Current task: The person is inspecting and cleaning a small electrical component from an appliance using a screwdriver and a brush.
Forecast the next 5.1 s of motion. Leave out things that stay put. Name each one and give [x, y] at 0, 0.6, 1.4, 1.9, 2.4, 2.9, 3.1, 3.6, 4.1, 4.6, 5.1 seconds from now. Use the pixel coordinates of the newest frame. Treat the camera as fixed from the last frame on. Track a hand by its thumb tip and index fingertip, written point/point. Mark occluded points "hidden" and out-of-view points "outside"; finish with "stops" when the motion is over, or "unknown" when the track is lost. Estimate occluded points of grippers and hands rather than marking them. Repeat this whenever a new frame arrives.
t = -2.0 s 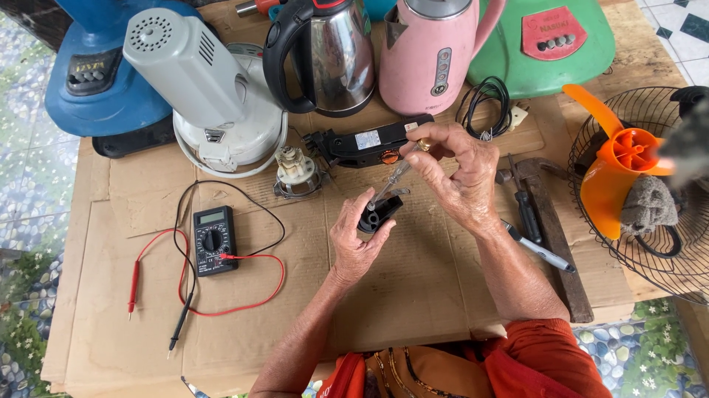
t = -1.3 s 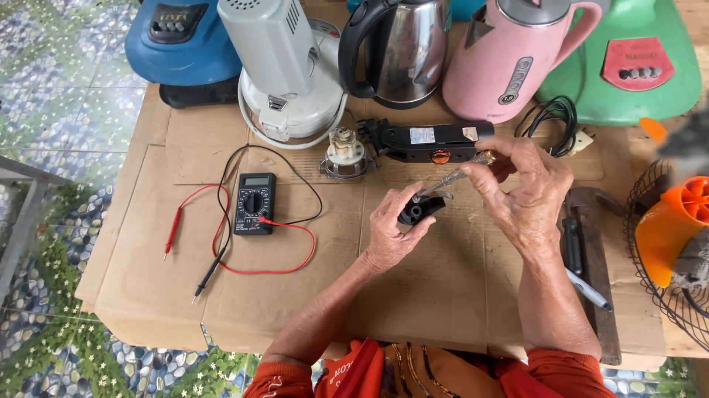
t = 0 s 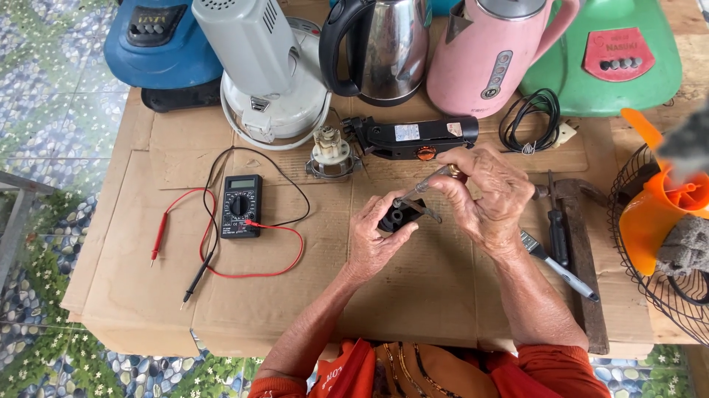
black plastic fan joint with metal link arm: [400, 216] [399, 222] [352, 194] [357, 198] [357, 202] [359, 197] [360, 197] [363, 195] [366, 196] stops
clear-handled tester screwdriver: [428, 182] [427, 184] [405, 193] [405, 195] [404, 198] [406, 194] [408, 194] [413, 195] [415, 199] [421, 200] [420, 202]
left hand: [417, 224]/[403, 193] [415, 233]/[405, 200] [357, 192]/[364, 166] [359, 194]/[368, 169] [359, 206]/[366, 174] [365, 193]/[368, 165] [366, 193]/[371, 165] [375, 197]/[372, 173] [376, 197]/[375, 175] [383, 201]/[378, 179] [381, 201]/[378, 180]
right hand: [428, 178]/[440, 158] [434, 166]/[442, 153] [412, 198]/[409, 208] [409, 196]/[410, 208] [407, 202]/[419, 210] [412, 202]/[409, 206] [416, 196]/[411, 202] [420, 195]/[416, 202] [423, 201]/[419, 208] [436, 202]/[424, 210] [432, 201]/[423, 211]

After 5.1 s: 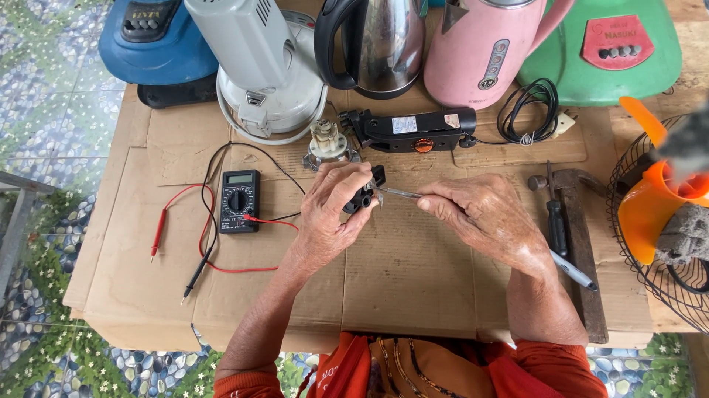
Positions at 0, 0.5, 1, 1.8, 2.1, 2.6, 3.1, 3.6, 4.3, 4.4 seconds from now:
black plastic fan joint with metal link arm: [363, 192] [364, 193] [367, 195] [370, 195] [368, 198] [360, 198] [347, 192] [339, 193] [359, 179] [360, 179]
clear-handled tester screwdriver: [415, 196] [415, 196] [413, 194] [416, 193] [415, 193] [406, 195] [399, 192] [397, 194] [424, 173] [421, 168]
left hand: [377, 195]/[373, 174] [375, 193]/[374, 175] [363, 193]/[374, 177] [370, 196]/[377, 172] [367, 194]/[378, 175] [359, 197]/[370, 176] [347, 198]/[367, 172] [340, 201]/[362, 177] [375, 188]/[360, 155] [377, 188]/[360, 156]
right hand: [427, 194]/[418, 205] [427, 192]/[417, 205] [418, 192]/[427, 207] [423, 192]/[429, 205] [421, 193]/[423, 199] [420, 206]/[429, 210] [407, 207]/[409, 201] [402, 209]/[407, 197] [424, 181]/[425, 178] [407, 186]/[411, 169]

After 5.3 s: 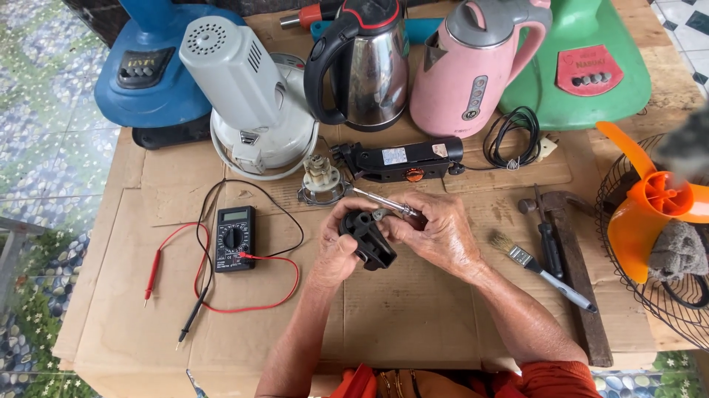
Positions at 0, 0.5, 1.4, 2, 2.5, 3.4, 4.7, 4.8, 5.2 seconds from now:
black plastic fan joint with metal link arm: [368, 238] [361, 233] [357, 234] [356, 235] [355, 234] [355, 238] [366, 226] [365, 226] [371, 205]
clear-handled tester screwdriver: [388, 202] [420, 181] [414, 219] [417, 223] [407, 220] [403, 221] [410, 204] [410, 207] [406, 178]
left hand: [350, 240]/[372, 206] [359, 228]/[361, 202] [359, 228]/[366, 207] [379, 236]/[377, 216] [376, 230]/[374, 214] [371, 230]/[373, 219] [376, 228]/[370, 193] [378, 231]/[372, 194] [373, 208]/[370, 169]
right hand: [381, 218]/[381, 205] [427, 192]/[417, 176] [417, 220]/[413, 218] [423, 224]/[419, 221] [414, 221]/[419, 227] [410, 225]/[426, 232] [413, 209]/[407, 210] [411, 215]/[405, 208] [416, 188]/[403, 174]

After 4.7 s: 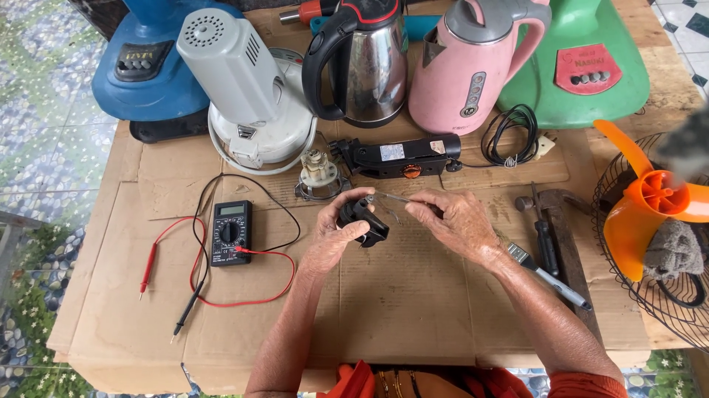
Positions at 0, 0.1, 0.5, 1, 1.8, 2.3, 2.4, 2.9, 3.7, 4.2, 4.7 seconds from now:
black plastic fan joint with metal link arm: [363, 221] [363, 221] [369, 200] [370, 182] [370, 188] [366, 171] [362, 171] [362, 173] [391, 223] [387, 217] [384, 216]
clear-handled tester screwdriver: [408, 200] [408, 204] [404, 173] [428, 170] [454, 197] [437, 192] [432, 194] [428, 189] hidden hidden hidden
left hand: [374, 224]/[369, 188] [375, 226]/[370, 189] [371, 203]/[369, 165] [380, 204]/[369, 152] [374, 210]/[372, 163] [371, 184]/[356, 143] [373, 171]/[358, 140] [354, 153]/[342, 151] [408, 238]/[394, 203] [403, 231]/[385, 201] [403, 229]/[382, 199]
right hand: [411, 205]/[405, 206] [408, 211]/[403, 204] [414, 183]/[402, 169] [441, 189]/[431, 166] [464, 198]/[449, 193] [450, 201]/[436, 194] [445, 204]/[434, 199] [445, 196]/[439, 195] [422, 196]/[407, 179] [410, 198]/[411, 198] [407, 208]/[405, 205]

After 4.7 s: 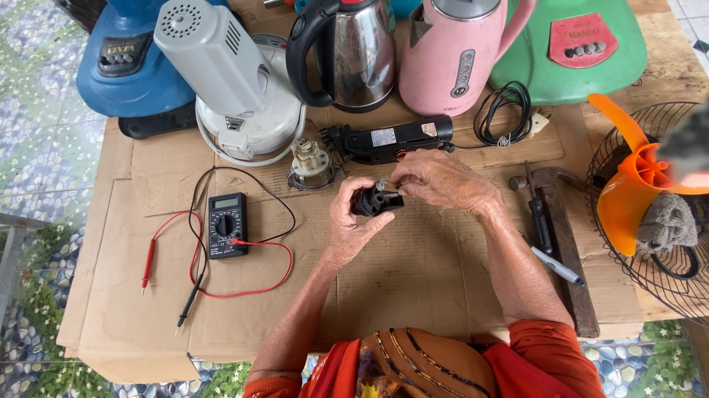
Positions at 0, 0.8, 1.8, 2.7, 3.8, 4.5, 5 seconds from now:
black plastic fan joint with metal link arm: [376, 200] [375, 191] [378, 192] [377, 194] [379, 195] [376, 192] [385, 171]
left hand: [394, 212]/[372, 183] [388, 204]/[363, 169] [390, 205]/[371, 172] [390, 204]/[370, 175] [389, 207]/[371, 182] [387, 205]/[368, 181] [394, 185]/[377, 154]
right hand: [399, 191]/[396, 188] [401, 181]/[404, 183] [404, 181]/[408, 181] [405, 183]/[415, 184] [400, 168]/[401, 175] [397, 162]/[405, 168] [409, 155]/[408, 149]

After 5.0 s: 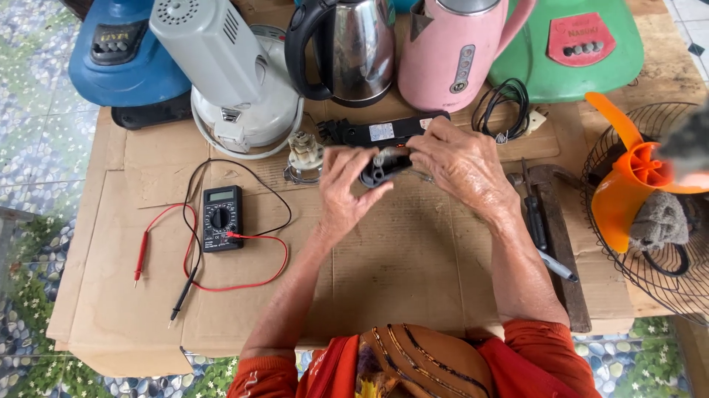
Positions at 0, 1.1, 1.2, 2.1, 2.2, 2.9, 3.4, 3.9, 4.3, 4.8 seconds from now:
black plastic fan joint with metal link arm: [383, 167] [409, 134] [414, 135] [414, 149] [421, 151] [403, 177] [379, 187] [367, 188] [348, 205] [344, 198]
left hand: [392, 181]/[376, 150] [415, 159]/[407, 122] [416, 162]/[408, 123] [428, 164]/[416, 127] [431, 168]/[421, 132] [402, 201]/[401, 154] [358, 194]/[388, 168] [346, 179]/[386, 178] [325, 193]/[368, 193] [329, 197]/[371, 194]
right hand: [408, 151]/[407, 146] [453, 132]/[457, 122] [459, 133]/[461, 125] [453, 153]/[453, 136] [463, 150]/[463, 128] [435, 142]/[432, 123] [417, 132]/[416, 133] [425, 115]/[421, 129] [400, 134]/[406, 150] [399, 143]/[408, 161]

